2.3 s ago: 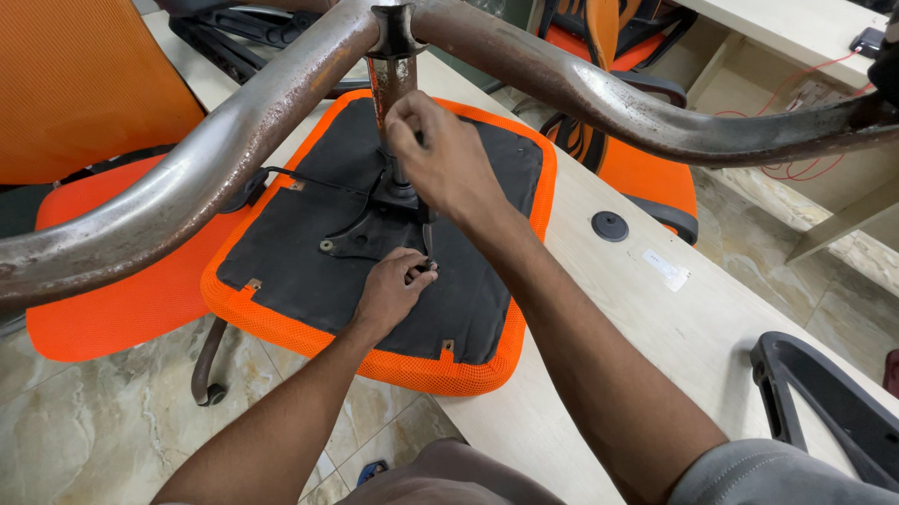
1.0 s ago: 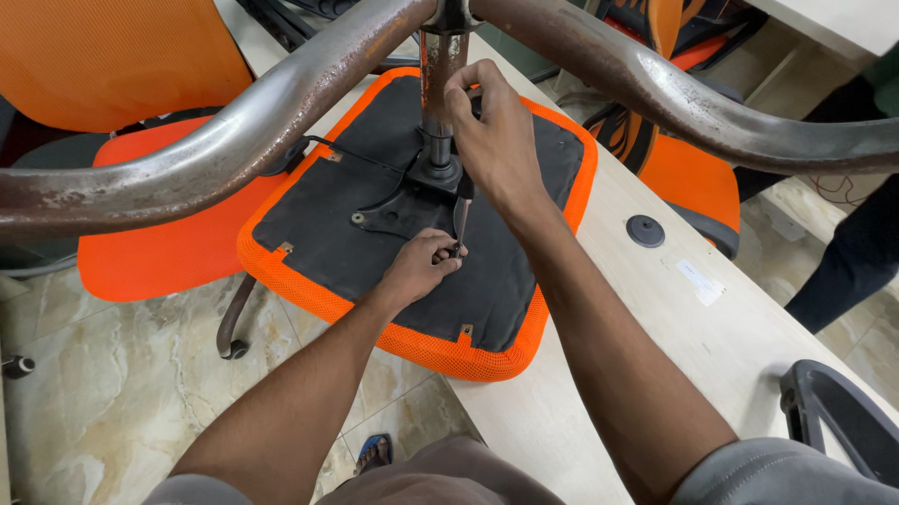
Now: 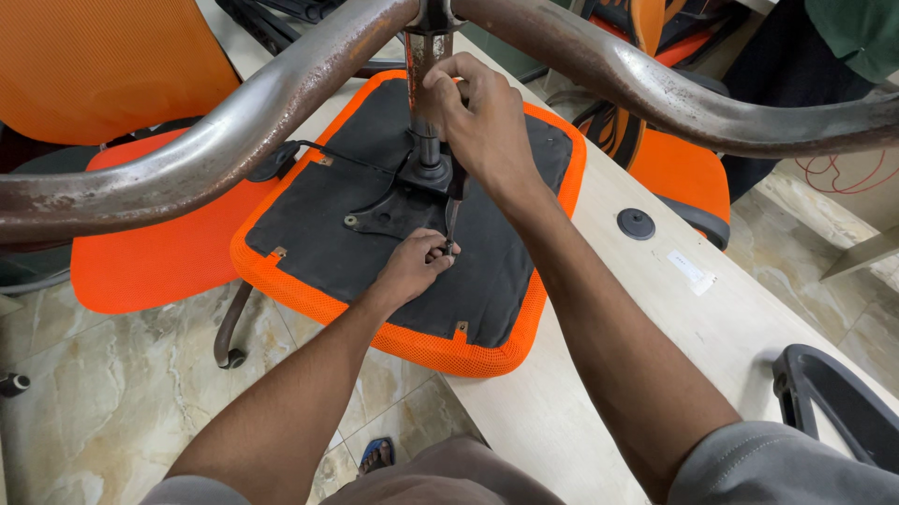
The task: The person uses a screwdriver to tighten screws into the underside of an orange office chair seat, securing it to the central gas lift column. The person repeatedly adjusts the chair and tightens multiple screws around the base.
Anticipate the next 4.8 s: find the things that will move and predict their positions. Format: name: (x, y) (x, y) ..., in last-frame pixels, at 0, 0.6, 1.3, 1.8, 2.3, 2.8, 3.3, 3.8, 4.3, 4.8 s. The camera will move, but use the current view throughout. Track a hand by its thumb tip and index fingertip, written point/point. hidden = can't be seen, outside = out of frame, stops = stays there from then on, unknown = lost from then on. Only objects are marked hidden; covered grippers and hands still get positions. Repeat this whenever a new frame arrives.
black-handled screwdriver: (457, 185) (453, 184) (447, 178) (452, 176) (456, 176) (450, 175) (494, 209) (465, 237) (443, 226) (443, 226)
right hand: (443, 83)/(435, 86) (437, 113)/(431, 98) (421, 93)/(417, 65) (420, 100)/(435, 73) (432, 125)/(448, 85) (429, 141)/(430, 109) (548, 195)/(552, 193) (502, 241)/(518, 230) (445, 241)/(458, 243) (449, 243)/(464, 234)

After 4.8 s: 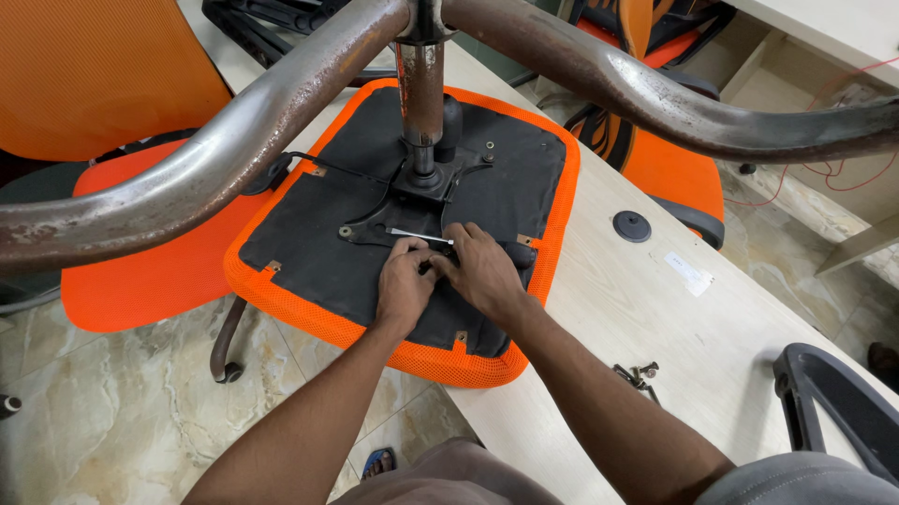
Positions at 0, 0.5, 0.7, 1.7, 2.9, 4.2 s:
black-handled screwdriver: (435, 240) (435, 240) (435, 240) (435, 240) (435, 240) (619, 284)
dark metal screw: (430, 262) (433, 263) (432, 261) (435, 266) (590, 373) hidden
left hand: (444, 269)/(441, 258) (444, 271)/(442, 258) (447, 270)/(443, 259) (439, 268)/(431, 267) (585, 374)/(592, 362) (467, 281)/(457, 257)
right hand: (438, 257)/(454, 247) (446, 266)/(437, 257) (445, 257)/(455, 254) (494, 286)/(489, 271) (600, 382)/(634, 359) (595, 299)/(610, 303)

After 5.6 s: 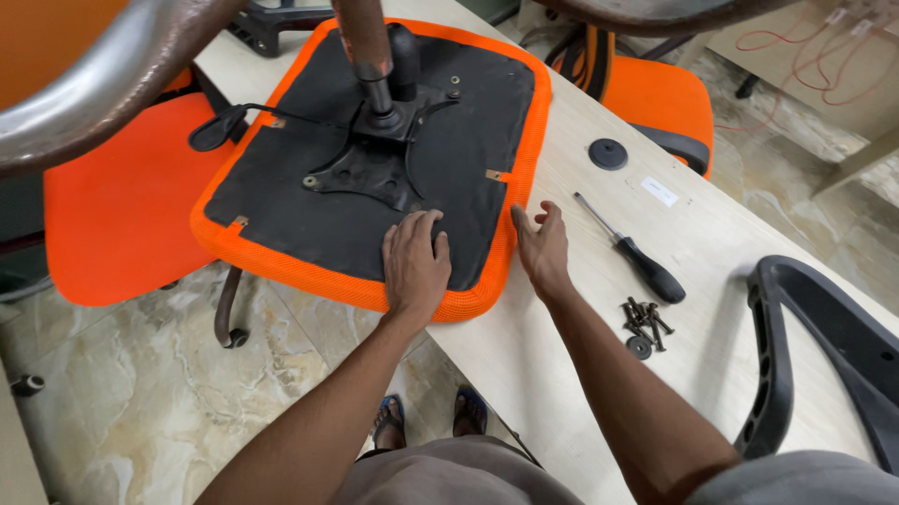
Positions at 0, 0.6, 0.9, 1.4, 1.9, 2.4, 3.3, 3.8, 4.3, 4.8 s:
orange chair seat with black underside: (377, 168) (382, 169) (396, 160) (417, 146) (391, 169) (398, 149) (375, 149) (417, 156) (441, 153) (427, 118)
metal star chair base with casters: (360, 17) (359, 2) outside outside outside outside outside outside outside outside
left hand: (444, 236)/(437, 214) (380, 254)/(297, 288) (362, 239)/(275, 259) (334, 201)/(263, 193) (349, 271)/(304, 290) (322, 254)/(261, 279) (348, 221)/(331, 237) (350, 219)/(329, 226) (388, 211)/(335, 192) (548, 293)/(541, 226)
right hand: (514, 207)/(544, 207) (490, 188)/(513, 216) (484, 203)/(513, 232) (458, 212)/(486, 241) (548, 152)/(600, 157) (547, 148)/(584, 157) (506, 183)/(514, 197) (522, 237)/(530, 248) (538, 234)/(584, 242) (644, 90)/(762, 17)

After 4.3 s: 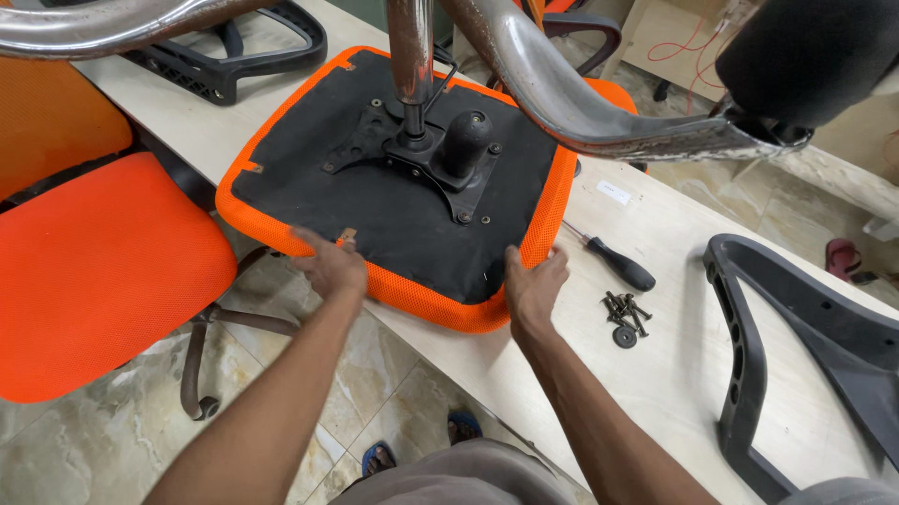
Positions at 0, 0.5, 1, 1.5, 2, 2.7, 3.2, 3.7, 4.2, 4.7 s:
orange chair seat with black underside: (405, 182) (416, 156) (402, 165) (398, 165) (379, 179) stops
metal star chair base with casters: (414, 14) outside outside outside outside outside outside (389, 9) (389, 9) (373, 9)
black-handled screwdriver: (601, 250) (601, 250) (601, 250) (601, 250) (601, 250) (601, 250) (601, 250) (596, 249) (635, 205) (549, 245)
left hand: (352, 246)/(293, 235) (525, 297)/(505, 236) (510, 260)/(482, 218) (485, 308)/(484, 240) (462, 262)/(450, 271) (452, 245)/(445, 253) (453, 245)/(443, 254) (491, 240)/(469, 235) (510, 286)/(501, 218) (498, 286)/(496, 221)
right hand: (507, 244)/(548, 244) (611, 113)/(686, 45) (360, 128)/(362, 103) (195, 117)/(134, 38) (552, 115)/(585, 55) (627, 38)/(607, 34) (635, 45)/(616, 29) (610, 284)/(629, 272) (653, 159)/(644, 170) (521, 194)/(533, 213)

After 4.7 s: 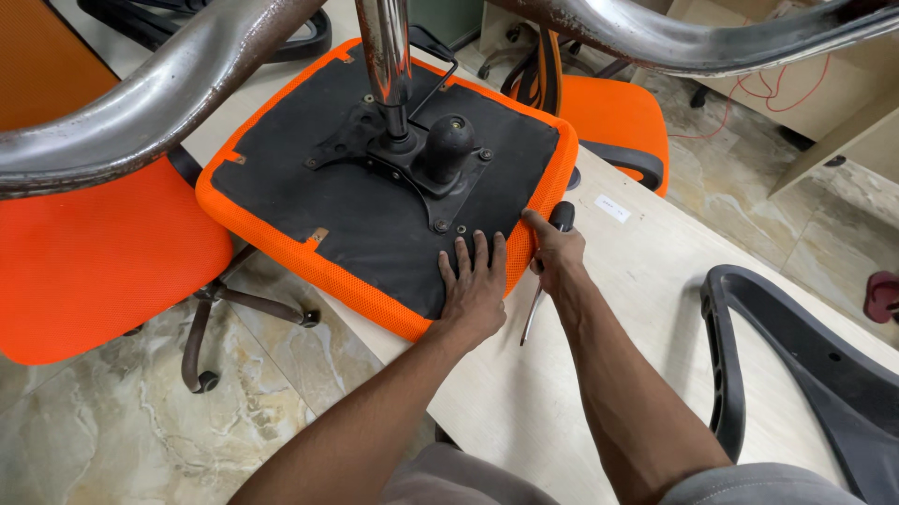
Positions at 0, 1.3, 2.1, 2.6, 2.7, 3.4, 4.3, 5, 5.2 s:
metal star chair base with casters: (382, 14) outside stops
black-handled screwdriver: (548, 267) (432, 152) (422, 145) (419, 113) (415, 111) (402, 109) (408, 137) stops
dark metal screw: (441, 226) (441, 226) hidden hidden hidden hidden (411, 223) stops
left hand: (493, 302)/(497, 236) (415, 248)/(418, 235) (431, 231)/(431, 212) (436, 223)/(444, 218) (436, 228)/(444, 225) (439, 220)/(442, 215) (417, 216)/(429, 206) stops
right hand: (527, 210)/(538, 230) (443, 106)/(450, 138) (412, 116)/(423, 146) (422, 88)/(415, 125) (413, 99)/(409, 132) (417, 61)/(414, 119) (435, 61)/(439, 87) (439, 69)/(440, 98) (442, 67)/(441, 97)

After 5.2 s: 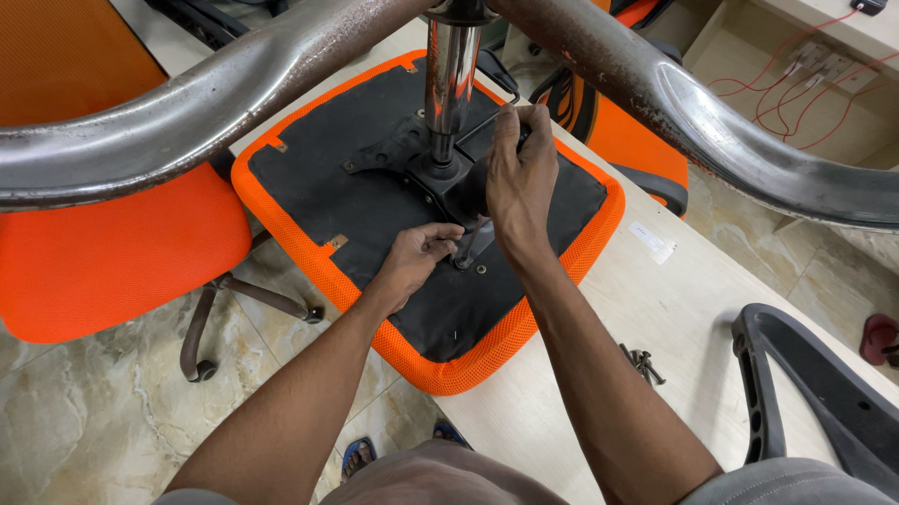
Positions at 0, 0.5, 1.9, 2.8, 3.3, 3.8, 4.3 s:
black-handled screwdriver: (490, 196) (490, 197) (461, 196) (455, 193) (461, 190) (473, 192) (470, 198)
left hand: (453, 243)/(464, 232) (453, 244)/(463, 232) (463, 253)/(470, 245) (462, 254)/(467, 249) (466, 258)/(467, 249) stops
right hand: (508, 105)/(501, 132) (511, 105)/(502, 131) (449, 115)/(449, 159) (434, 121)/(451, 130) (452, 135)/(433, 138) (461, 157)/(446, 123) (446, 124)/(473, 125)

